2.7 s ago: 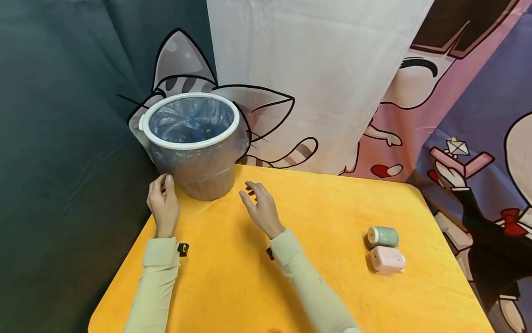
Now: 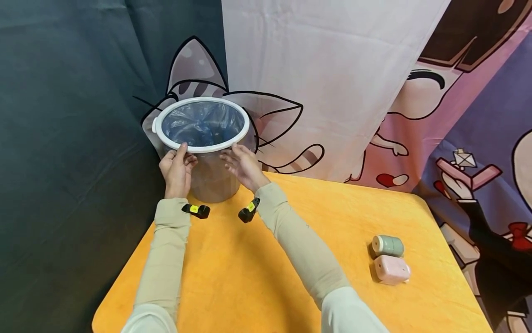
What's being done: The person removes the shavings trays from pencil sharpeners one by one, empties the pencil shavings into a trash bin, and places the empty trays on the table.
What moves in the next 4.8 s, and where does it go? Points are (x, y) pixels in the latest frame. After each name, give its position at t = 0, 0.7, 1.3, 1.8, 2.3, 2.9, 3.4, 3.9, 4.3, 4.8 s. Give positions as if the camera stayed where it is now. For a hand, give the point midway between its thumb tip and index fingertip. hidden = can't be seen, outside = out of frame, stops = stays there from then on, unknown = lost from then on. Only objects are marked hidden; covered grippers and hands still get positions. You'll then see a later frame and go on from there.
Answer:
gray trash bin with white rim and plastic liner: (207, 150) (210, 154) (220, 160) (230, 165) (238, 169) (254, 174) (272, 178) (288, 182) (294, 183) (294, 183)
left hand: (183, 146) (185, 149) (191, 154) (197, 157) (204, 162) (222, 168) (238, 174) (256, 179) (264, 181) (264, 183)
right hand: (229, 144) (236, 146) (244, 153) (251, 161) (258, 168) (276, 178) (293, 189) (313, 197) (321, 199) (321, 199)

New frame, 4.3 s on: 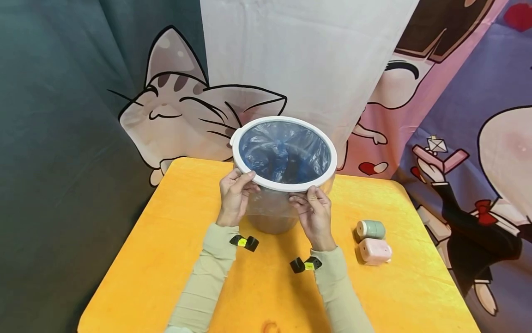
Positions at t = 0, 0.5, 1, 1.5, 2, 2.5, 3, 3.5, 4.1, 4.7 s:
pink pencil sharpener: (376, 252) (376, 252) (376, 252) (376, 252) (376, 252) (376, 252) (374, 250) (374, 250) (374, 250) (363, 247)
left hand: (253, 174) (252, 176) (250, 181) (259, 207) (284, 234) (303, 243) (313, 248) (319, 250) (323, 250) (328, 252)
right hand: (309, 188) (309, 188) (314, 197) (342, 211) (354, 224) (360, 233) (371, 245) (371, 246) (370, 246) (358, 243)

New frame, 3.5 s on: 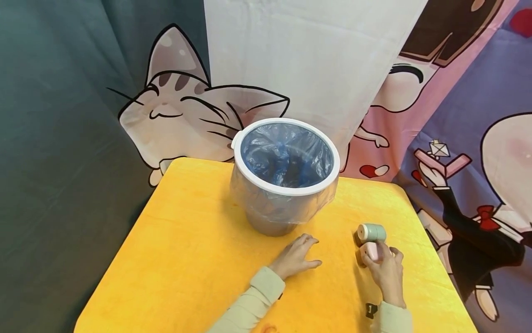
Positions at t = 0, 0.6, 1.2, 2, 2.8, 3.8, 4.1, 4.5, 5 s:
pink pencil sharpener: (377, 254) (377, 255) (366, 252) (346, 251) (344, 251) (343, 251) (343, 251) (342, 251) (357, 251)
left hand: (321, 254) (324, 254) (330, 256) (334, 257) (332, 258) (330, 260) stops
right hand: (373, 249) (371, 250) (360, 247) (339, 247) (337, 248) (334, 248) (333, 248) (333, 249) (351, 247)

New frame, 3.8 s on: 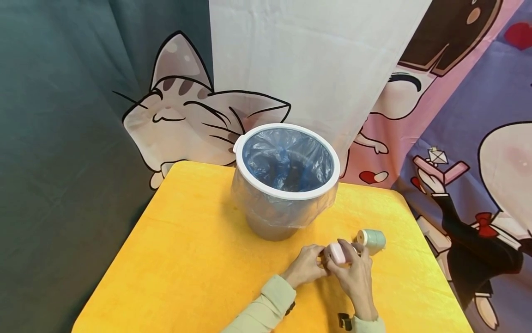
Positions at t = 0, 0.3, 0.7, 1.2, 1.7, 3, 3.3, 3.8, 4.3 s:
pink pencil sharpener: (343, 254) (343, 254) (342, 254) (357, 255) (370, 259) (375, 268) stops
clear shavings tray: (325, 258) (325, 258) (324, 258) (330, 261) (327, 261) (314, 259) (309, 257) (300, 256) (290, 251)
left hand: (330, 264) (330, 265) (329, 265) (329, 267) (324, 266) (311, 263) (307, 263) (297, 259) (286, 253)
right hand: (334, 252) (333, 253) (333, 253) (350, 251) (362, 256) (370, 264) (371, 264) (376, 257) (364, 228)

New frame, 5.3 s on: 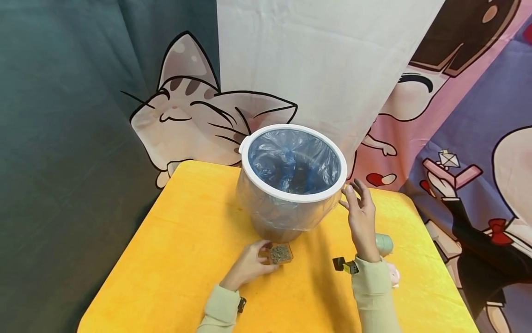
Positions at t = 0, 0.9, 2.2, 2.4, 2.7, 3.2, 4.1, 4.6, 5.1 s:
clear shavings tray: (280, 253) (265, 256) (242, 248) (238, 245) (237, 241) (231, 235) (226, 223) (223, 218) (221, 210)
left hand: (274, 256) (260, 258) (237, 251) (233, 248) (230, 245) (224, 238) (219, 225) (216, 221) (214, 213)
right hand: (352, 183) (340, 173) stops

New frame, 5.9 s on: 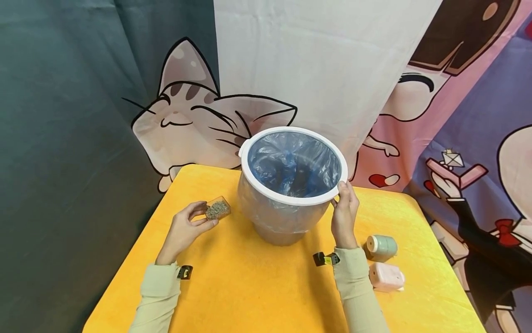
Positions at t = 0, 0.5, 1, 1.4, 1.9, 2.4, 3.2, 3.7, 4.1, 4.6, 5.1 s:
clear shavings tray: (217, 208) (216, 203) (214, 200) (215, 195) (214, 193) (214, 186) (218, 172) (224, 164) (231, 159) (238, 152) (241, 150)
left hand: (209, 212) (207, 206) (205, 203) (206, 198) (206, 195) (204, 189) (208, 175) (214, 166) (222, 162) (230, 155) (236, 152)

